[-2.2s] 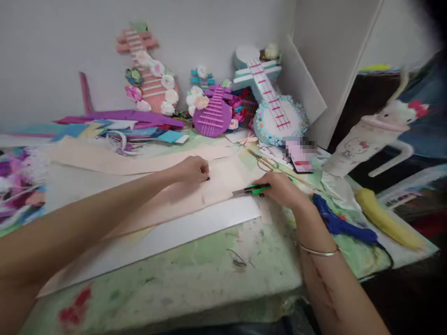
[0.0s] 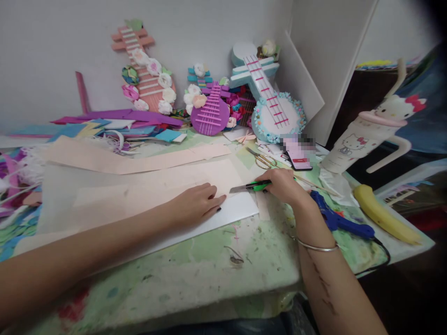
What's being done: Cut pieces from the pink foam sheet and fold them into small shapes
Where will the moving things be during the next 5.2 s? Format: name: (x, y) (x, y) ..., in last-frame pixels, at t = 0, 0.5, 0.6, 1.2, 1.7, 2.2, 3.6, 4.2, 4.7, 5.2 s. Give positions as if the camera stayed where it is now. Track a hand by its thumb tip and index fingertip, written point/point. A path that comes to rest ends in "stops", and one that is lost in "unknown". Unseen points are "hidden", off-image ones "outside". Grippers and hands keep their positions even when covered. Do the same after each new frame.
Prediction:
green utility knife: (255, 187) (255, 187) (255, 186) (253, 187) (253, 187) (251, 188) (253, 191) (251, 190) (251, 189) (247, 192)
left hand: (220, 206)/(224, 201) (210, 185)/(219, 183) (209, 185)/(218, 183) (210, 198)/(222, 189) (210, 198)/(221, 188) (210, 205)/(223, 192) stops
right hand: (269, 185)/(255, 182) (268, 185)/(254, 181) (269, 185)/(255, 181) (265, 185)/(249, 184) (265, 186)/(248, 184) (261, 185)/(243, 184) (266, 190)/(245, 186) (262, 189)/(242, 186) (262, 189)/(242, 185) (257, 190)/(237, 187)

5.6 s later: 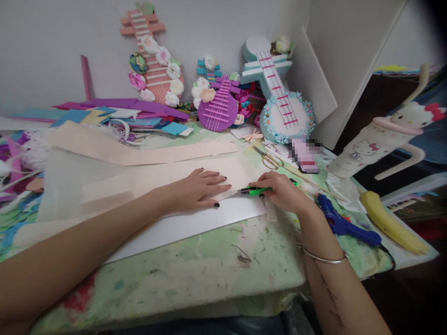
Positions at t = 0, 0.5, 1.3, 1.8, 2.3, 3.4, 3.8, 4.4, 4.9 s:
green utility knife: (257, 192) (255, 192) (257, 193) (258, 193) (256, 193) (254, 194) (253, 195) (256, 203) (256, 203)
right hand: (268, 191)/(247, 186) (265, 190)/(244, 187) (267, 192)/(246, 187) (268, 192)/(246, 187) (266, 192)/(245, 188) (262, 193)/(242, 189) (262, 195)/(241, 190) (264, 203)/(242, 193) (265, 206)/(242, 194)

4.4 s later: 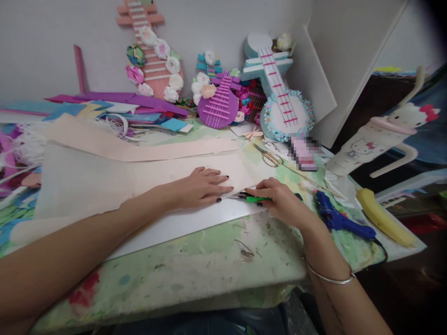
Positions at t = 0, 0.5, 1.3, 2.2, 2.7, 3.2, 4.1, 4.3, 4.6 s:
left hand: (218, 198)/(233, 191) (218, 199)/(232, 191) (218, 198)/(233, 188) (217, 188)/(231, 185) (216, 188)/(231, 185) (216, 187)/(231, 186) (218, 201)/(234, 190) stops

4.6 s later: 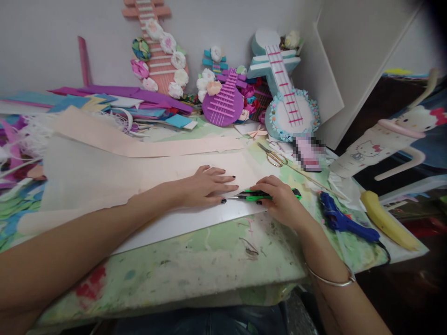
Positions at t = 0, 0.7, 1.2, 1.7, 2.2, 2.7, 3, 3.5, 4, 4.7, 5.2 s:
left hand: (223, 200)/(238, 190) (222, 200)/(238, 190) (224, 191)/(238, 189) (223, 191)/(238, 189) (221, 206)/(239, 189) (222, 191)/(237, 189) (222, 193)/(237, 189) (227, 190)/(240, 186) (217, 189)/(226, 185) (218, 193)/(229, 191) (218, 194)/(229, 191)
right hand: (266, 200)/(250, 192) (266, 203)/(251, 195) (266, 203)/(251, 195) (266, 204)/(250, 196) (264, 204)/(247, 196) (265, 204)/(248, 196) (267, 206)/(250, 198) (262, 203)/(247, 195) (260, 202)/(244, 193) stops

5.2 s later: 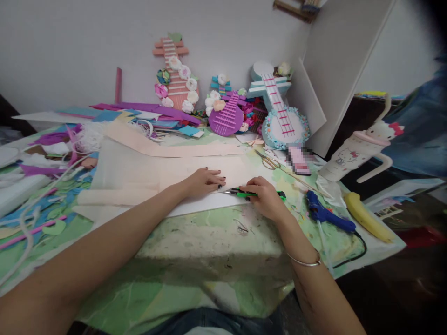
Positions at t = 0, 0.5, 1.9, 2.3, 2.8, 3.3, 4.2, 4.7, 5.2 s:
green utility knife: (247, 195) (248, 195) (251, 195) (253, 195) (265, 182) (269, 179) (273, 181) (266, 174) (260, 168)
small pink foam piece: hidden hidden hidden hidden (232, 169) (232, 169) (228, 156) (233, 161) (233, 161)
left hand: (219, 186)/(227, 185) (219, 186)/(227, 185) (219, 186)/(226, 185) (219, 184)/(226, 183) (219, 169)/(217, 162) (219, 169)/(216, 164) (224, 145)/(223, 143) (229, 144)/(228, 143) (223, 169)/(219, 162)
right hand: (254, 196)/(238, 188) (254, 196)/(238, 190) (257, 197)/(240, 191) (260, 198)/(243, 191) (269, 188)/(263, 178) (272, 186)/(268, 175) (273, 186)/(270, 173) unknown

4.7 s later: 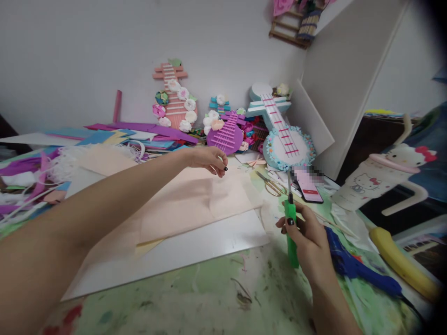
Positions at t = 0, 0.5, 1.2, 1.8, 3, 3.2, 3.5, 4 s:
green utility knife: (271, 210) (263, 200) (256, 203) (258, 203) (241, 165) (247, 170) (255, 194) (242, 204)
large pale pink foam sheet: (180, 205) (180, 205) (180, 205) (157, 204) (161, 205) (162, 207) (154, 217) (160, 225)
small pink foam piece: (229, 193) (229, 193) (230, 205) (232, 201) (218, 166) (214, 168) stops
left hand: (226, 170)/(225, 168) (219, 201)/(215, 189) (239, 195)/(231, 193) (207, 219)/(210, 222) (196, 249)/(193, 246) (197, 251)/(193, 248) (202, 264)/(203, 256) (162, 209)/(168, 203)

